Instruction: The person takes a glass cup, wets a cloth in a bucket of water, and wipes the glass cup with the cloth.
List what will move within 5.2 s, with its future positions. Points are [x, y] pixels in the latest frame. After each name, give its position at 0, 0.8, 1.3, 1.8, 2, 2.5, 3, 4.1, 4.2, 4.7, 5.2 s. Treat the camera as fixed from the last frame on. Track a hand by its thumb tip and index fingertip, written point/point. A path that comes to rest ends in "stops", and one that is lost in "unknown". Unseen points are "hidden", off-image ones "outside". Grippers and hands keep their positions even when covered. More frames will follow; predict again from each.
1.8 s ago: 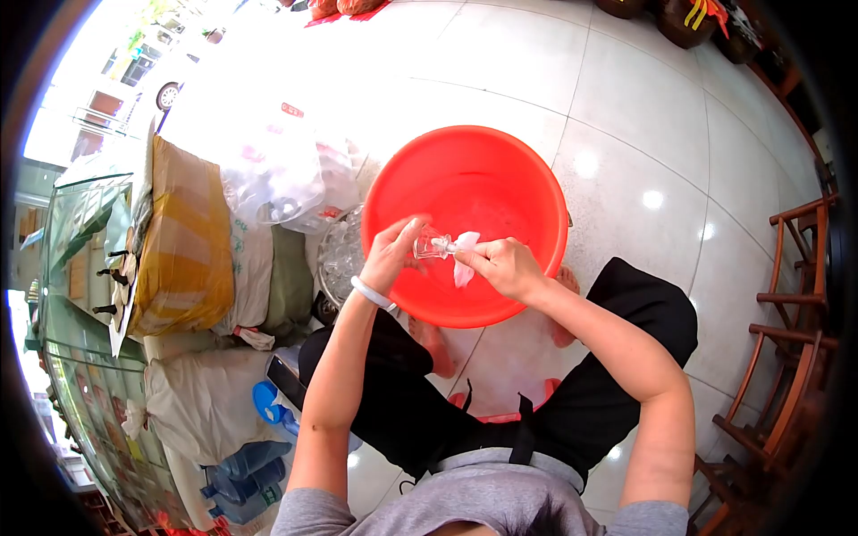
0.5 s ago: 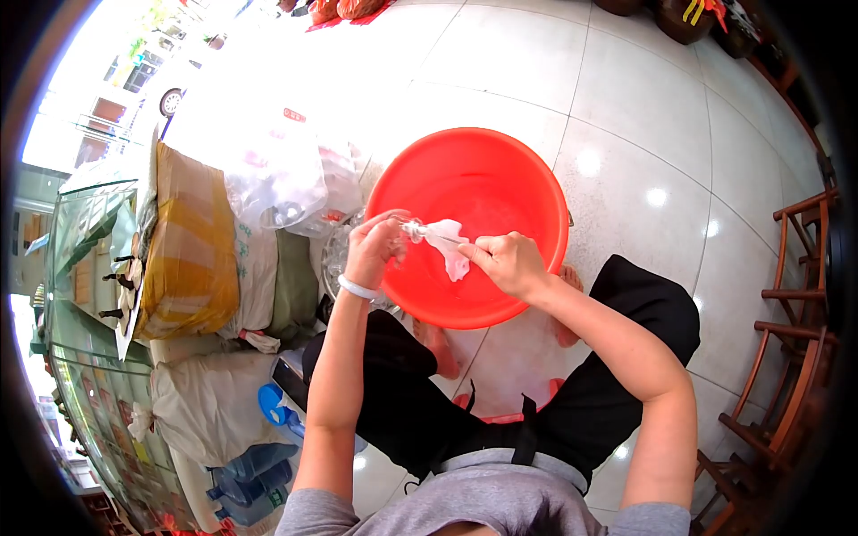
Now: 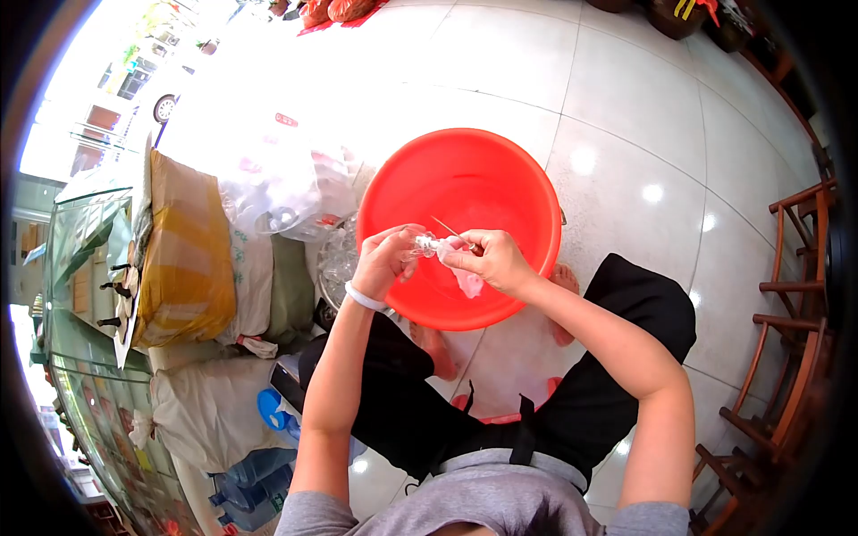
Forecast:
small clear glass cup: [418, 247] [408, 243] [431, 254] [445, 260] [421, 244] [398, 229] [402, 230] [424, 241] [432, 246] [407, 234] [424, 246]
white cloth: [464, 269] [470, 251] [461, 233] [462, 237] [461, 236] [431, 226] [440, 229] [465, 223] [466, 251] [443, 235] [447, 236]
thin metal stick tool: [456, 234] [474, 222] [477, 205] [465, 212] [490, 192] [455, 234] [457, 231] [469, 201] [461, 206] [455, 208] [468, 244]
left hand: [403, 232]/[423, 233] [392, 225]/[411, 232] [413, 233]/[442, 242] [430, 241]/[449, 250] [410, 229]/[426, 239] [378, 214]/[404, 220] [380, 217]/[409, 222] [409, 231]/[426, 228] [418, 234]/[434, 230] [388, 223]/[416, 220] [405, 231]/[428, 232]
right hand: [449, 255]/[454, 249] [471, 236]/[474, 250] [466, 223]/[466, 240] [464, 231]/[465, 245] [480, 214]/[485, 226] [472, 243]/[477, 243] [471, 240]/[477, 243] [465, 220]/[464, 222] [457, 224]/[458, 226] [474, 220]/[470, 220] [463, 247]/[457, 234]

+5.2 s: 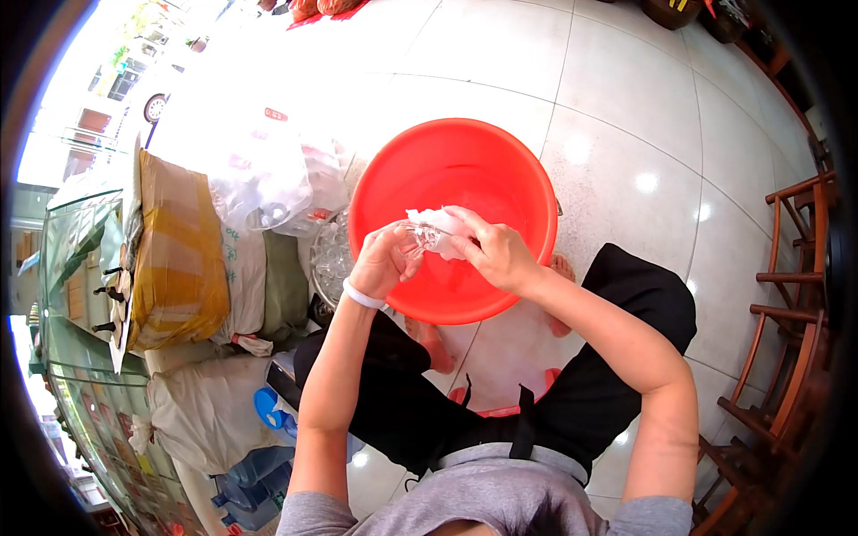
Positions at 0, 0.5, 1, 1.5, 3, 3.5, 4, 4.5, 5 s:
small clear glass cup: [417, 240] [392, 234] [395, 237] [420, 252] [403, 242] [413, 261] [404, 250] [407, 234] [406, 245]
white cloth: [441, 229] [439, 236] [443, 247] [455, 266] [440, 271] [446, 276] [438, 270] [438, 258] [442, 265]
thin metal stick tool: [463, 237] [445, 228] [439, 234] [450, 255] [444, 251] [445, 262] [447, 253] [456, 238] [451, 250]
left hand: [398, 225]/[421, 225] [375, 220]/[403, 217] [381, 220]/[407, 222] [415, 233]/[424, 236] [407, 242]/[412, 227] [411, 237]/[425, 243] [397, 231]/[415, 234] [386, 225]/[406, 213] [391, 222]/[416, 236]
right hand: [457, 240]/[451, 227] [456, 234]/[446, 224] [458, 239]/[452, 237] [469, 263]/[466, 260] [453, 256]/[448, 262] [456, 263]/[454, 263] [453, 258]/[452, 260] [456, 243]/[452, 247] [456, 254]/[456, 258]

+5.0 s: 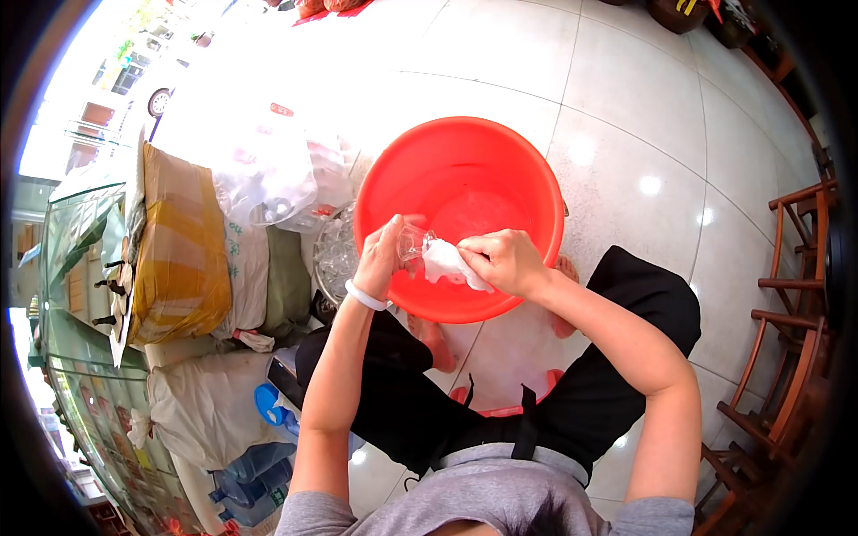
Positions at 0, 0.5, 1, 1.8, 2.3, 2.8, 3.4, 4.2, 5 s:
small clear glass cup: [413, 243] [414, 245] [413, 242] [414, 250] [412, 240] [407, 230] [414, 235] [403, 225] [412, 231]
white cloth: [449, 263] [448, 265] [447, 259] [447, 265] [446, 255] [445, 243] [447, 252] [438, 233] [452, 246]
left hand: [398, 218]/[423, 233] [399, 221]/[412, 248] [397, 225]/[416, 225] [406, 227]/[419, 246] [401, 222]/[418, 226] [398, 235]/[402, 210] [408, 238]/[412, 211] [396, 239]/[397, 202] [403, 244]/[404, 207]
right hand: [464, 252]/[463, 256] [466, 252]/[465, 254] [466, 247]/[465, 250] [467, 254]/[472, 257] [465, 249]/[471, 249] [476, 245]/[475, 237] [468, 249]/[465, 246] [472, 250]/[482, 254] [475, 249]/[485, 257]

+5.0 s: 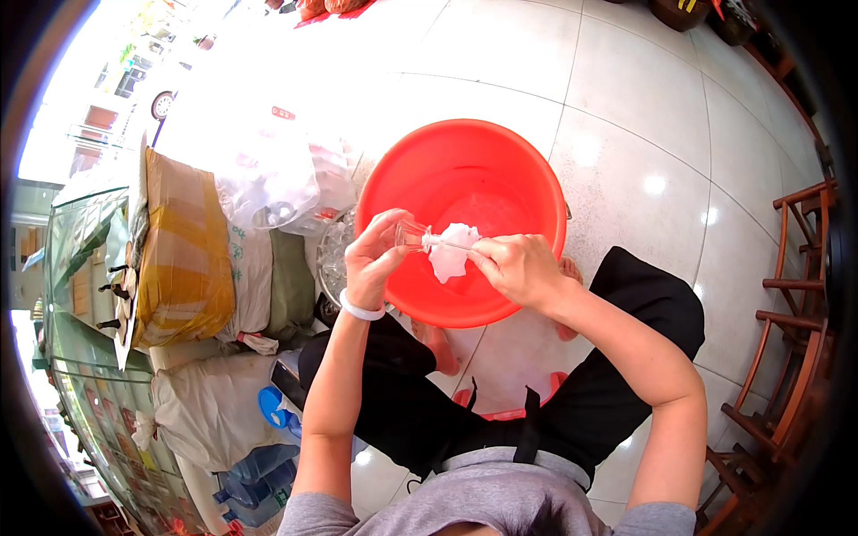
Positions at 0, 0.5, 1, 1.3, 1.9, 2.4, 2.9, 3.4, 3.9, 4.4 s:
small clear glass cup: [412, 237] [418, 243] [429, 256] [418, 258] [397, 245] [409, 247] [416, 256] [402, 241] [425, 249] [414, 244]
white cloth: [452, 252] [448, 269] [459, 277] [443, 286] [436, 257] [442, 266] [449, 261] [436, 246] [462, 242] [469, 255]
thin metal stick tool: [456, 245] [460, 253] [461, 268] [462, 271] [457, 245] [457, 256] [458, 262] [464, 228] [466, 214] [465, 221]
left hand: [403, 251]/[403, 213] [405, 241]/[416, 220] [419, 250]/[432, 235] [404, 238]/[423, 236] [378, 224]/[399, 222] [388, 226]/[411, 222] [396, 236]/[414, 233] [381, 223]/[403, 223] [408, 232]/[421, 234] [399, 224]/[406, 230]
right hand: [476, 255]/[485, 263] [476, 260]/[481, 263] [473, 270]/[477, 272] [459, 272]/[460, 280] [474, 255]/[482, 261] [469, 263]/[482, 267] [471, 269]/[485, 273] [464, 248]/[475, 246] [474, 232]/[479, 230] [475, 239]/[478, 239]

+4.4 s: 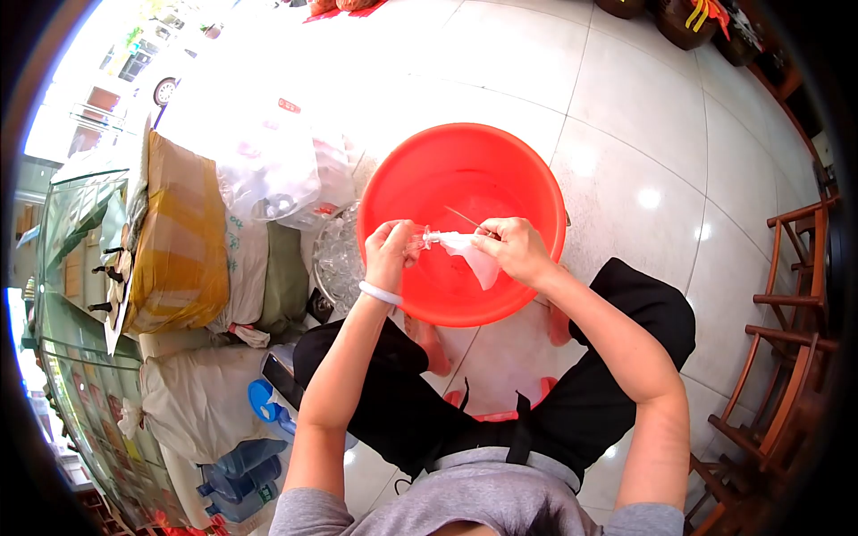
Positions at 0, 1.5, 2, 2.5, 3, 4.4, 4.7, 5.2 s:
small clear glass cup: [417, 241] [419, 248] [412, 238] [416, 238] [429, 246] [421, 247] [430, 258] [424, 256]
white cloth: [472, 255] [457, 258] [457, 247] [452, 239] [457, 246] [453, 252] [458, 271] [449, 272]
thin metal stick tool: [469, 221] [459, 245] [459, 245] [457, 243] [460, 246] [458, 248] [459, 257] [450, 259]
left hand: [404, 221]/[410, 227] [407, 222]/[427, 234] [396, 212]/[415, 223] [399, 213]/[416, 225] [412, 223]/[426, 235] [401, 221]/[420, 234] [404, 223]/[431, 244] [404, 225]/[425, 242]
right hand: [479, 239]/[480, 239] [459, 256]/[470, 247] [461, 249]/[473, 261] [461, 245]/[472, 253] [470, 248]/[488, 254] [484, 256]/[482, 251] [480, 264]/[478, 260] [460, 265]/[454, 277]

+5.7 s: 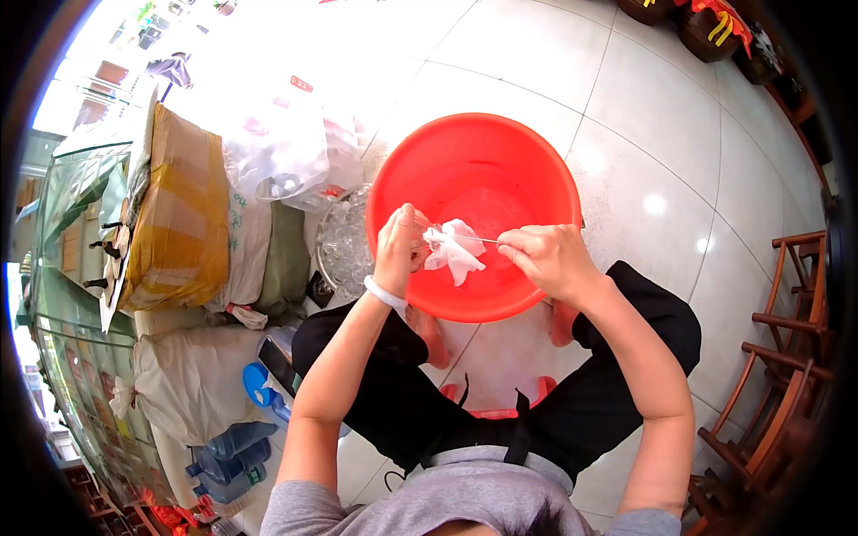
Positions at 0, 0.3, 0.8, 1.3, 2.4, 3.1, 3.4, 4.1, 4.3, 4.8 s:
small clear glass cup: [424, 237] [428, 238] [436, 249] [438, 253] [409, 230] [432, 240] [420, 235] [423, 240] [439, 249] [433, 254]
white cloth: [454, 249] [460, 250] [466, 267] [466, 271] [443, 238] [470, 240] [461, 232] [455, 239] [467, 249] [460, 260]
thin metal stick tool: [480, 240] [478, 245] [476, 255] [471, 260] [491, 218] [477, 216] [491, 208] [471, 241] [471, 249] [463, 256]
left hand: [405, 207]/[426, 224] [408, 206]/[429, 224] [419, 216]/[435, 236] [422, 222]/[437, 240] [389, 208]/[408, 218] [416, 216]/[429, 224] [402, 213]/[422, 224] [407, 214]/[422, 226] [420, 219]/[433, 232] [412, 217]/[434, 234]
right hand: [506, 251]/[507, 247] [503, 254]/[507, 253] [502, 263]/[504, 263] [483, 266]/[484, 270] [493, 241]/[497, 241] [493, 241]/[503, 250] [500, 231]/[507, 232] [495, 249]/[495, 242] [492, 254]/[494, 252] [471, 263]/[464, 273]

